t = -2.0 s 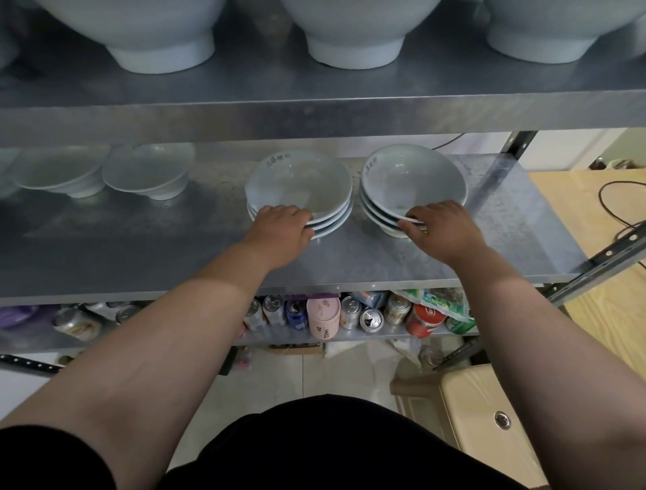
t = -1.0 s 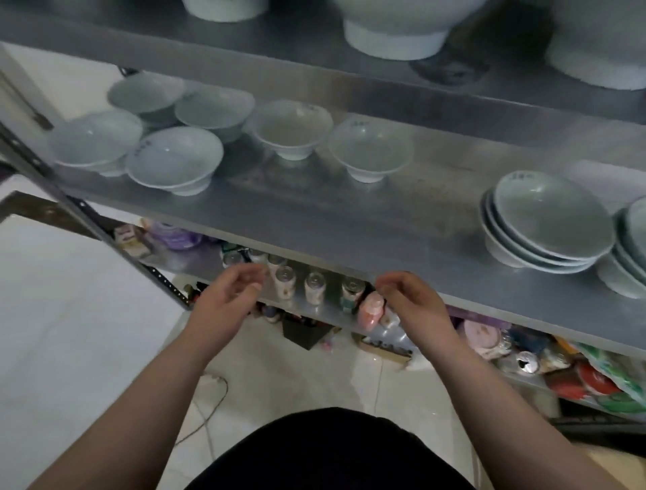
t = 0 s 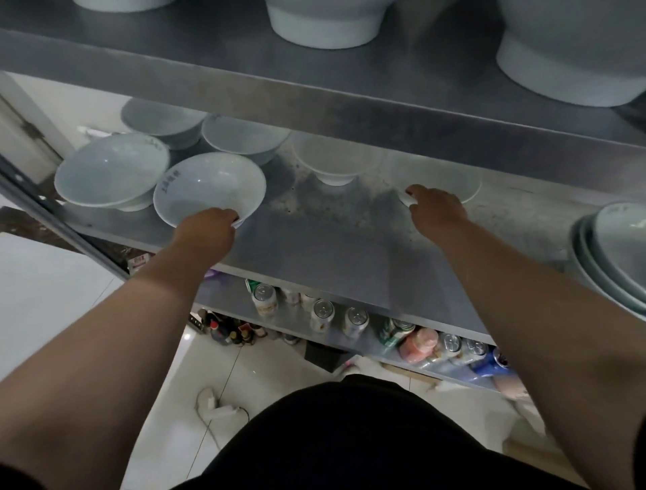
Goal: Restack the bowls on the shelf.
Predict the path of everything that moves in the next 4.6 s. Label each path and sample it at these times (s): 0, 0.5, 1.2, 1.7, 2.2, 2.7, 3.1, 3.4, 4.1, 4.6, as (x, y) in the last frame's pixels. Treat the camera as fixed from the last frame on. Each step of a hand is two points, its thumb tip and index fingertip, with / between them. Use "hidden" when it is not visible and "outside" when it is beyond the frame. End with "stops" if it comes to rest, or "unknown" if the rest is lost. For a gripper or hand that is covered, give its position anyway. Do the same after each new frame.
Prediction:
white ceramic bowl: (210, 189) (259, 219) (318, 221) (419, 207) (615, 224) outside outside outside outside outside
white ceramic bowl: (432, 179) (438, 210) (456, 248) (610, 253) outside outside outside outside outside outside
left hand: (227, 227)/(231, 222) (262, 270)/(275, 261) (292, 280)/(324, 264) (394, 266)/(424, 259) (619, 288)/outside outside outside outside (529, 423)/(531, 397) (318, 389)/(319, 363)
right hand: (415, 204)/(410, 191) (435, 252)/(424, 245) (494, 320)/(464, 292) outside/(633, 312) outside outside outside outside (624, 429)/(610, 415) (440, 388)/(428, 382)

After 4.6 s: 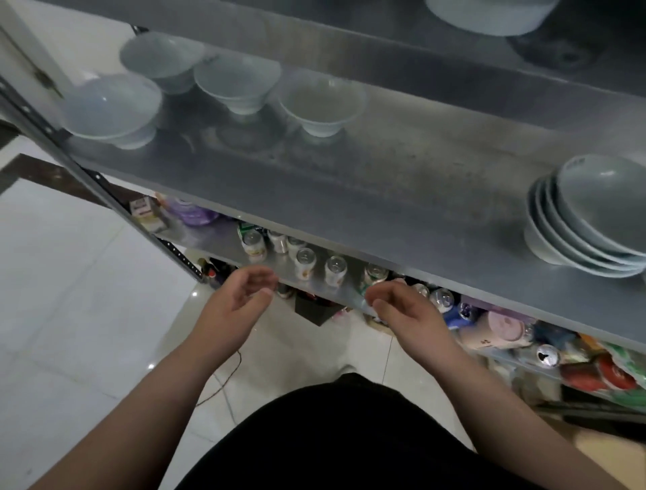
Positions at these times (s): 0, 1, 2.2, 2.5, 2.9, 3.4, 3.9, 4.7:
white ceramic bowl: (237, 80) (237, 80) (302, 159) (342, 167) (360, 166) (361, 166) (360, 166) (472, 162)
white ceramic bowl: (322, 102) (322, 102) (425, 201) (449, 199) (461, 198) (459, 194) (458, 193) (446, 215)
left hand: (269, 291)/(273, 273) (202, 136)/(206, 104) (277, 209)/(296, 200) (324, 216)/(341, 205) (355, 209)/(368, 199) (355, 208)/(370, 197) (357, 208)/(358, 202) (435, 200)/(464, 190)
right hand: (376, 303)/(366, 296) (296, 141)/(307, 111) (438, 255)/(428, 237) (472, 259)/(462, 243) (488, 250)/(476, 238) (478, 245)/(469, 236) (464, 239)/(465, 232) (519, 247)/(515, 225)

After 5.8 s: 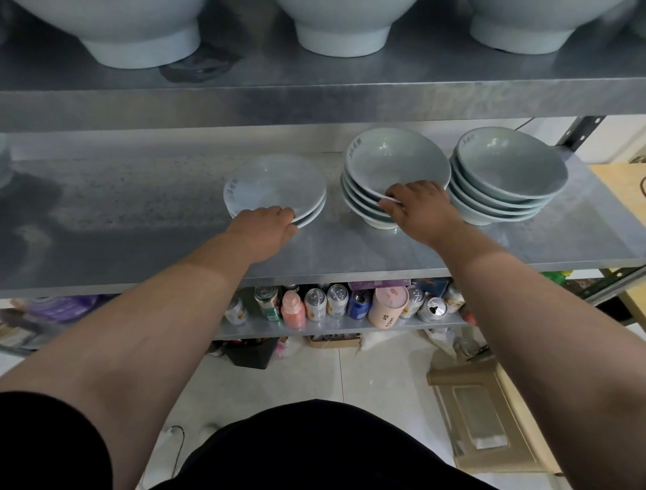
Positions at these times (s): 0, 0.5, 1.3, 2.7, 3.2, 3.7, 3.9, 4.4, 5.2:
white ceramic bowl: outside outside outside outside outside outside (44, 184) (141, 157) (257, 165)
white ceramic bowl: outside outside outside outside (27, 224) (120, 211) (186, 189) (255, 181) (263, 208)
left hand: (291, 223)/(284, 218) (284, 223)/(274, 216) (100, 375)/(101, 349) outside outside outside (29, 236)/(52, 221) (130, 188)/(146, 175) (233, 191)/(245, 196)
right hand: (385, 200)/(396, 200) (391, 210)/(389, 194) (207, 324)/(199, 315) outside (85, 264)/(55, 256) (177, 255)/(150, 249) (233, 230)/(219, 226) (293, 211)/(274, 206) (297, 209)/(295, 198)

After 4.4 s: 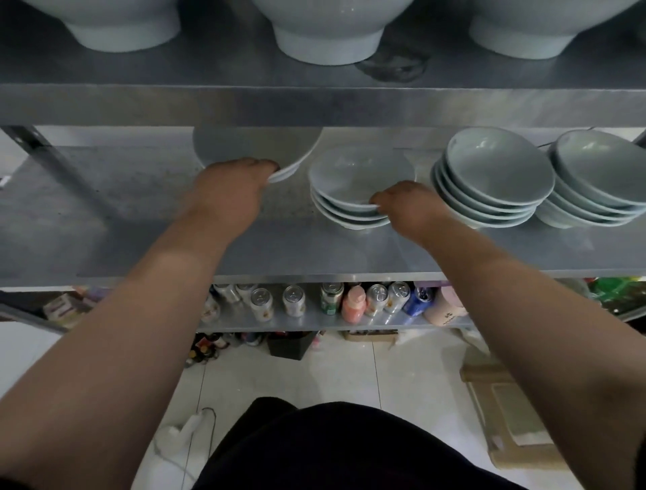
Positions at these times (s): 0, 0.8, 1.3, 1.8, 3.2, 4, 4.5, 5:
white ceramic bowl: (500, 166) (500, 166) (500, 166) (500, 166) (500, 166) (467, 168) (449, 167) (454, 164)
white ceramic bowl: (350, 215) (350, 215) (350, 215) (330, 210) (303, 208) stops
white ceramic bowl: (352, 224) (352, 224) (352, 224) (327, 219) (301, 217) stops
white ceramic bowl: (257, 150) (364, 160) (368, 171) (331, 162) (302, 165) stops
white ceramic bowl: (361, 178) (371, 205) (371, 205) (334, 200) (303, 198) stops
white ceramic bowl: (490, 207) (490, 207) (490, 207) (490, 207) (490, 207) (468, 205) (444, 202) (450, 199)
white ceramic bowl: (486, 216) (486, 216) (486, 216) (486, 216) (486, 216) (464, 212) (441, 210) (448, 207)
white ceramic bowl: (483, 224) (483, 224) (483, 224) (483, 224) (483, 224) (457, 219) (435, 218) (442, 216)
left hand: (255, 182)/(269, 169) (346, 188)/(354, 193) (341, 183)/(327, 155) (300, 178)/(292, 164) (437, 177)/(419, 154) (454, 185)/(441, 168) (441, 211)/(415, 180) (436, 182)/(419, 165)
right hand: (396, 208)/(373, 203) (411, 207)/(407, 197) (408, 182)/(418, 167) (366, 180)/(367, 162) (511, 188)/(512, 169) (501, 193)/(502, 174) (484, 185)/(500, 159) (493, 185)/(498, 165)

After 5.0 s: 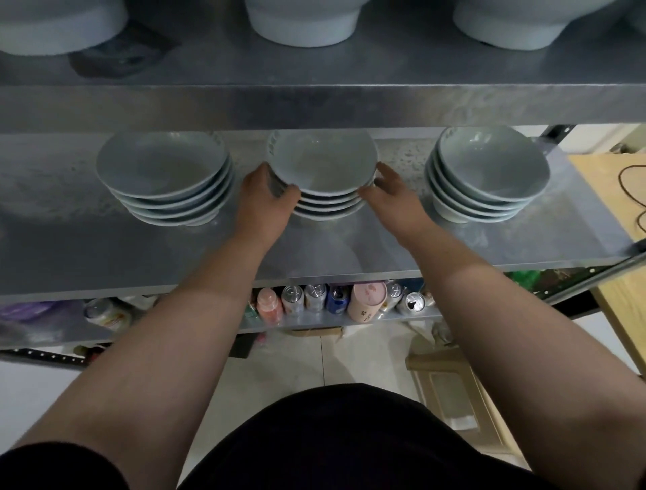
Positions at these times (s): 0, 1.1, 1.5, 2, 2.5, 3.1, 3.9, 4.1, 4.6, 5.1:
white ceramic bowl: (494, 164) (492, 160) (481, 156) (482, 160) (486, 169) stops
white ceramic bowl: (481, 203) (481, 202) (471, 191) (468, 192) (462, 195) stops
white ceramic bowl: (475, 212) (476, 210) (466, 200) (463, 201) (458, 203) stops
white ceramic bowl: (466, 219) (469, 217) (460, 207) (458, 207) (454, 209) stops
left hand: (296, 183)/(284, 164) (481, 199)/(461, 173) (465, 192)/(442, 162) (468, 188)/(431, 149) (477, 219)/(459, 197) outside outside outside outside outside
right hand: (354, 186)/(371, 162) (535, 187)/(536, 159) (525, 172)/(525, 148) (510, 189)/(525, 149) (555, 219)/(546, 207) outside outside outside outside outside

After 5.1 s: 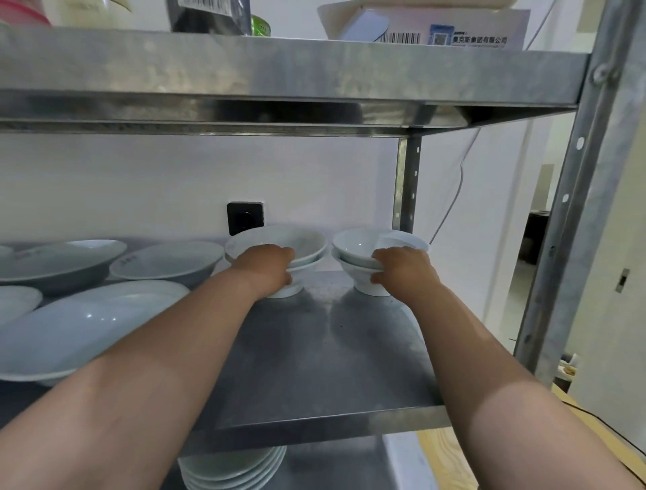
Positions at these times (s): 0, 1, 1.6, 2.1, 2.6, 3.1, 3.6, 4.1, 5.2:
white ceramic bowl: (380, 247) (389, 270) stops
white ceramic bowl: (276, 245) (294, 272) stops
white ceramic bowl: (81, 328) (81, 328) (81, 328) (79, 339) (213, 211) (381, 230) (378, 252) (375, 250) (328, 254)
white ceramic bowl: (15, 303) (15, 303) (15, 303) outside (100, 205) (271, 228) (276, 252) (276, 251) (260, 256)
left hand: (290, 275)/(285, 268) (275, 284)/(276, 271) outside outside outside/(2, 257) (240, 256)/(251, 254) (278, 271)/(258, 282) (283, 272)/(270, 280) (14, 291)/(40, 289)
right hand: (372, 273)/(377, 268) (347, 279)/(350, 266) (8, 327)/(20, 315) (41, 377)/(47, 373) (206, 256)/(216, 245) (381, 250)/(378, 247) (368, 258)/(380, 276) (380, 263)/(397, 290) (138, 287)/(146, 280)

